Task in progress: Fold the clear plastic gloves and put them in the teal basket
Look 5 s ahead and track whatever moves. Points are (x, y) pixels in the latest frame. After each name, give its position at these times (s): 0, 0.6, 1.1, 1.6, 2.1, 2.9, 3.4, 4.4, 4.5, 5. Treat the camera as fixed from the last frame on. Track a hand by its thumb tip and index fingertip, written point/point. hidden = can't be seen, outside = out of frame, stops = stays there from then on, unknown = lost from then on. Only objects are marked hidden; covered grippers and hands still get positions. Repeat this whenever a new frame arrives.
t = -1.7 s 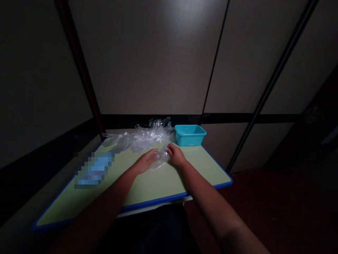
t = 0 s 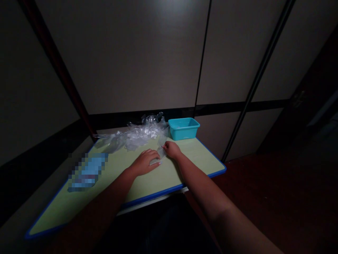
left hand: (160, 163)/(161, 160) (154, 158)/(156, 152) (157, 163)/(158, 159) (157, 163)/(159, 159) (157, 163)/(159, 159) (154, 160)/(158, 151) (148, 158)/(157, 157) stops
right hand: (163, 146)/(164, 148) (162, 147)/(164, 148) (163, 147)/(164, 148) (162, 146)/(164, 147) (163, 145)/(166, 147) (164, 147)/(166, 146) (164, 146)/(167, 147) (157, 145)/(159, 148) (157, 145)/(159, 148) (153, 153)/(150, 151)

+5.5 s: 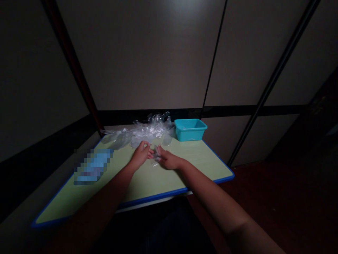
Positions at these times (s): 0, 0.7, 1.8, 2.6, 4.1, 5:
left hand: (151, 146)/(150, 145) (150, 153)/(151, 151) (158, 162)/(152, 148) (151, 154)/(153, 149) (157, 166)/(155, 152) (157, 161)/(152, 148)

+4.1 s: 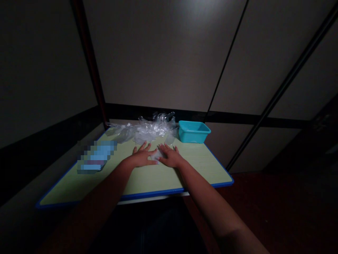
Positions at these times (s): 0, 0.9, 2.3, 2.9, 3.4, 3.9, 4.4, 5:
left hand: (158, 163)/(158, 150) (158, 159)/(155, 145) (158, 158)/(157, 144) (159, 159)/(160, 153) (159, 162)/(160, 153) (150, 146)/(154, 143) (146, 147)/(148, 151) (148, 146)/(149, 149)
right hand: (158, 160)/(158, 146) (161, 156)/(156, 147) (159, 157)/(156, 147) (166, 151)/(164, 147) (167, 152)/(164, 150) (168, 150)/(164, 148) stops

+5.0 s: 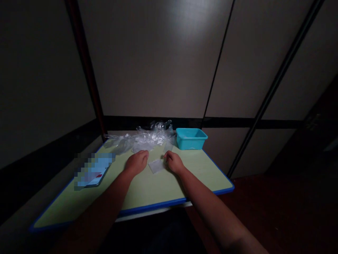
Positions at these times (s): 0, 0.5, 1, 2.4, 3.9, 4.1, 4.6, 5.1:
left hand: (146, 156)/(147, 159) (146, 157)/(148, 159) (145, 156)/(148, 156) (144, 154)/(145, 157) (151, 157)/(147, 158) (154, 165)/(154, 160) (157, 170)/(158, 160) (157, 164)/(157, 162)
right hand: (169, 158)/(163, 158) (170, 159)/(164, 159) (169, 159)/(164, 160) (168, 158)/(164, 160) (170, 154)/(169, 152) (167, 155)/(167, 157) (166, 156)/(164, 153) (170, 152)/(172, 146)

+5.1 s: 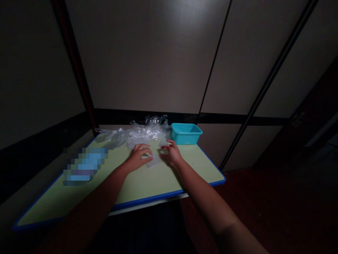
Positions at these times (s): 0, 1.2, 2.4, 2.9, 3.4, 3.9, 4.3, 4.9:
left hand: (152, 159)/(151, 156) (141, 143)/(151, 156) (142, 144)/(151, 156) (141, 142)/(149, 151) (154, 156)/(155, 151) (151, 152)/(149, 154) stops
right hand: (165, 147)/(167, 141) (167, 144)/(165, 143) (158, 154)/(158, 156) (157, 159)/(157, 159) (155, 159)/(156, 159) (153, 160)/(156, 157) (156, 158)/(159, 158) (158, 152)/(159, 152)

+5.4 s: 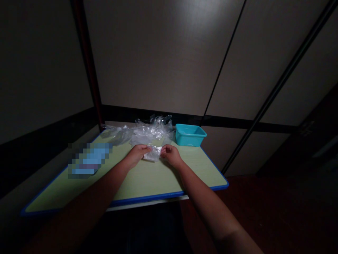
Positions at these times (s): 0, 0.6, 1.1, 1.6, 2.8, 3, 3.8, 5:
left hand: (154, 149)/(152, 152) (153, 147)/(152, 150) (155, 150)/(154, 153) (156, 150)/(155, 153) (157, 152)/(156, 156) (158, 156)/(156, 157) (158, 157)/(155, 158) (158, 154)/(156, 159)

